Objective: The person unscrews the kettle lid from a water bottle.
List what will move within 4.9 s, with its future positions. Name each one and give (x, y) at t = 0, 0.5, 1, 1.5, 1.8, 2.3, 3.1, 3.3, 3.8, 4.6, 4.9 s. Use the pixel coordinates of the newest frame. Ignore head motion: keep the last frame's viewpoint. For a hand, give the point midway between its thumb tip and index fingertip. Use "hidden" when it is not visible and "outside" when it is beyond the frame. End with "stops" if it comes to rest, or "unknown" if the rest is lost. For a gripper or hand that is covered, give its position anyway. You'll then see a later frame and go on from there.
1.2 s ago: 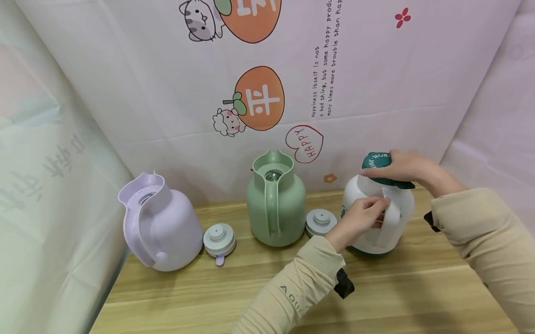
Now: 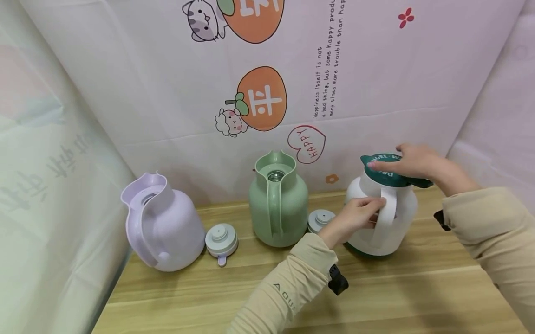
right hand: (393, 158) (389, 166) (385, 160) (388, 165) (386, 155) (385, 164) (389, 167) (388, 164) (385, 161) (389, 164) (386, 167)

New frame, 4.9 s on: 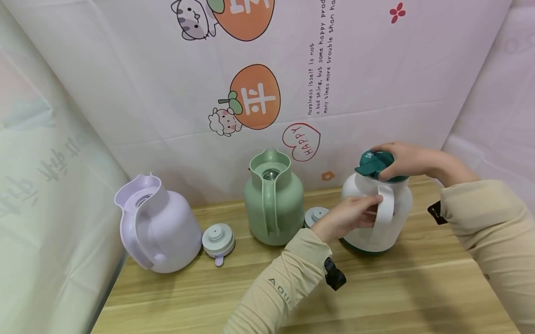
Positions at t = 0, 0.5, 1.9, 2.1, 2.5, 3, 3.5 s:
right hand: (381, 163) (390, 162) (384, 161) (383, 159) (384, 162) (385, 159) (388, 149)

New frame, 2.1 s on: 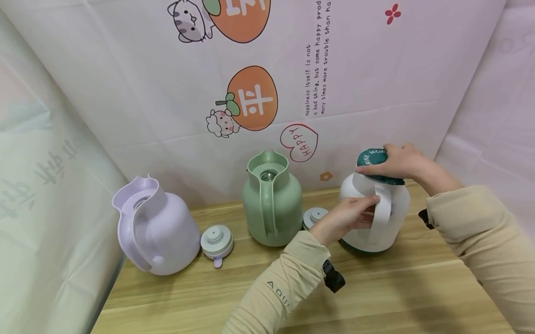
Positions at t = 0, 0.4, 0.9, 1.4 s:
right hand: (380, 159) (380, 162) (381, 159) (385, 149)

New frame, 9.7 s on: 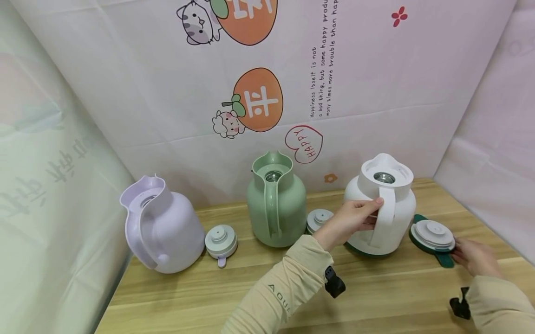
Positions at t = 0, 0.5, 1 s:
left hand: (389, 205) (377, 199) (341, 174)

